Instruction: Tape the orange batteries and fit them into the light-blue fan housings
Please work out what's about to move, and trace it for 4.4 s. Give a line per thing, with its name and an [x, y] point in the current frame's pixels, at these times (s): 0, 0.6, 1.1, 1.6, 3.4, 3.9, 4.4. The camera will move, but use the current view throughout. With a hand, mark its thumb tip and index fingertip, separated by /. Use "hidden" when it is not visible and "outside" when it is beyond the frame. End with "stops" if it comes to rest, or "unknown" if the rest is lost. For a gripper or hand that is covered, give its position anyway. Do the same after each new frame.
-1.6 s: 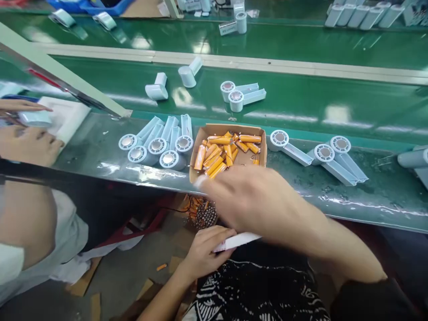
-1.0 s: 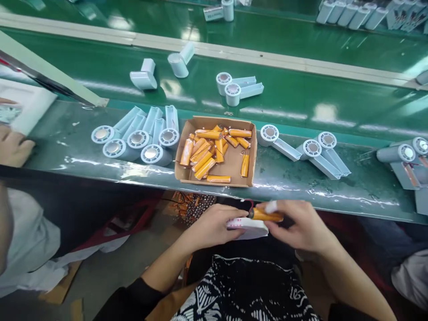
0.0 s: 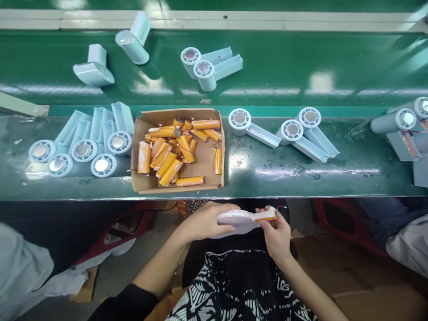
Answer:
white tape roll: [237, 221] [245, 227] [240, 215] hidden hidden hidden hidden
orange battery: [265, 216] [267, 216] [369, 210] [392, 212] hidden hidden hidden
light-blue fan housing: [214, 72] [214, 72] [214, 72] [214, 72] [269, 94] [262, 92] [299, 72]
left hand: [233, 225]/[240, 209] [239, 232]/[248, 229] unknown
right hand: [259, 222]/[263, 212] [266, 222]/[268, 212] [329, 206]/[338, 190] [347, 206]/[354, 196] [279, 94]/[279, 86] [275, 101]/[273, 95] [295, 92]/[296, 92]

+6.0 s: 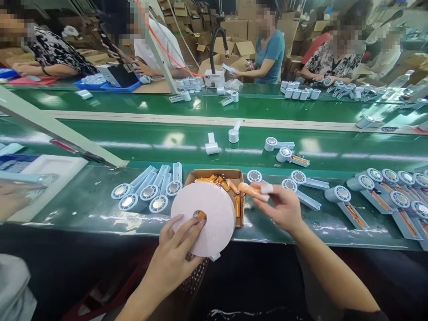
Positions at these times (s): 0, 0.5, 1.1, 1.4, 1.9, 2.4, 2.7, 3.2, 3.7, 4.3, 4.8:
white tape roll: [202, 218] [223, 220] [249, 215] [253, 226] [255, 192] [255, 192] [255, 192] [255, 192] [255, 192] [221, 205] [179, 196]
orange battery: [253, 192] [266, 200] [312, 206] outside [390, 206] [387, 163] [311, 142] stops
light-blue fan housing: [277, 144] [277, 144] [277, 144] [277, 144] [277, 144] [287, 150] [287, 149] [292, 150] [303, 145] [318, 146] [318, 146]
white tape backing strip: hidden hidden hidden [261, 287] hidden hidden hidden hidden [236, 242] [231, 242] [233, 211]
left hand: [199, 241]/[205, 221] [213, 243]/[224, 224] [252, 239]/[254, 218] [249, 251]/[252, 230] [287, 156]/[285, 156] [276, 154]/[277, 154] [281, 149]/[281, 150] [289, 149]/[286, 149] [283, 154]/[284, 145] [212, 235]/[225, 205] [185, 222]/[181, 200]
right hand: [254, 201]/[253, 194] [264, 222]/[261, 213] [291, 210]/[292, 196] [385, 187]/[403, 176] [368, 218]/[380, 205] [359, 185]/[366, 173] [297, 154]/[295, 148] [286, 159]/[286, 156] [307, 160]/[302, 161] [228, 252]/[239, 260] [228, 198]/[229, 196]

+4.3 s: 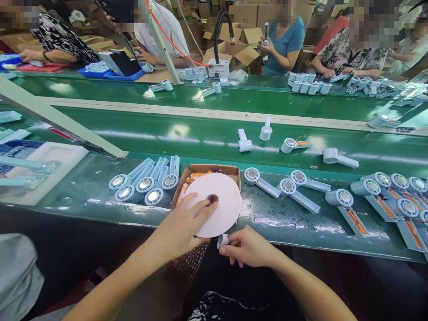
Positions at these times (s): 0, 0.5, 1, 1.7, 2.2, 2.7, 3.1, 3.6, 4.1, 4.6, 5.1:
white tape roll: [212, 203] [166, 193] [174, 200] [206, 203] [214, 209] [214, 209] [212, 209] [217, 214] [212, 211] [214, 212] [213, 209]
white tape backing strip: [223, 240] [227, 209] [230, 182] hidden hidden hidden hidden hidden hidden hidden hidden
left hand: [205, 232]/[218, 203] [177, 218]/[172, 196] [193, 229]/[180, 198] [195, 224]/[204, 206] [196, 225]/[210, 214] [195, 227]/[210, 215] [197, 227]/[211, 216] [204, 236]/[215, 221] [199, 229]/[211, 216] [198, 230]/[214, 219] [196, 228]/[209, 215]
right hand: [218, 251]/[229, 259] [223, 195]/[224, 193] [234, 179]/[231, 175] [236, 205]/[231, 204] [242, 212]/[244, 219] [246, 211]/[247, 219] [246, 209]/[251, 220] [248, 210]/[253, 221] [250, 210]/[249, 213] [251, 214]/[252, 222] [252, 218]/[249, 221]

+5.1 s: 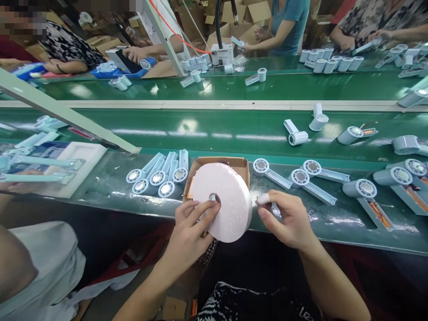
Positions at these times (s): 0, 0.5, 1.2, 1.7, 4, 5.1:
white tape roll: [221, 202] [224, 206] [220, 202] [217, 199] [216, 181] [276, 285]
light-blue fan housing: [296, 134] [296, 134] [296, 134] [296, 134] [353, 130] [284, 203]
left hand: [206, 220]/[218, 207] [207, 224]/[223, 210] [207, 222]/[219, 209] [218, 228]/[216, 202] [228, 203]/[219, 181] [274, 303]/[272, 273]
right hand: [261, 211]/[259, 214] [263, 208]/[266, 221] [257, 208]/[257, 213] [253, 218]/[262, 228] [339, 157]/[344, 145] [301, 307]/[281, 280]

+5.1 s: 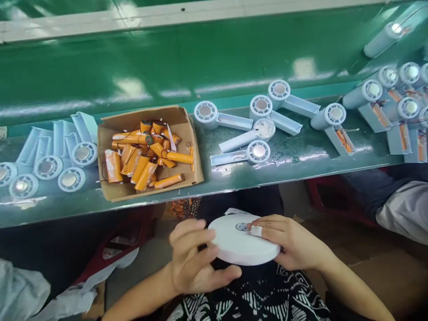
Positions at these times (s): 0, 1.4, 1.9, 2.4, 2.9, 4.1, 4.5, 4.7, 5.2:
left hand: [236, 260]/[223, 241] [241, 251]/[244, 247] [248, 255]/[240, 254] [250, 251]/[245, 253] [250, 245]/[254, 249] [253, 240]/[249, 243] [253, 238]/[253, 239] [247, 234]/[248, 236] [252, 235]/[251, 239]
right hand: [268, 246]/[246, 233] [259, 243]/[267, 256] [260, 243]/[265, 256] [263, 243]/[270, 251] [263, 246]/[267, 248] [262, 230]/[267, 244] [264, 233]/[267, 239] [267, 232]/[270, 236] [261, 233]/[265, 241]

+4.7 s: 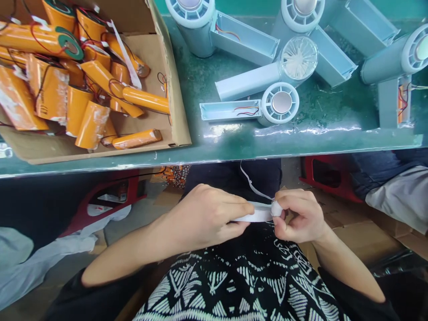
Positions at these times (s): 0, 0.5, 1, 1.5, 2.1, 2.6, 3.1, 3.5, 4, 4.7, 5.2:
white tape roll: [251, 212] [252, 214] [253, 215] [253, 215] [243, 212] [226, 208] [212, 198] [225, 181] [149, 266] [129, 214] [117, 204]
left hand: [250, 217]/[250, 218] [257, 219]/[254, 222] [258, 220]/[254, 223] [254, 220]/[253, 222] [233, 216]/[239, 218] [201, 216]/[212, 185] [178, 208]/[180, 201] [212, 193]/[207, 179] [63, 297]/[120, 245] [89, 223]/[108, 187] [87, 220]/[114, 188]
right hand: [274, 215]/[278, 220] [268, 217]/[272, 226] [270, 218]/[272, 229] [278, 214]/[284, 226] [292, 216]/[299, 222] [288, 198]/[287, 202] [293, 188]/[293, 189] [294, 188]/[294, 187] [294, 186]/[293, 191] [39, 95]/[40, 85] [151, 189]/[148, 170]

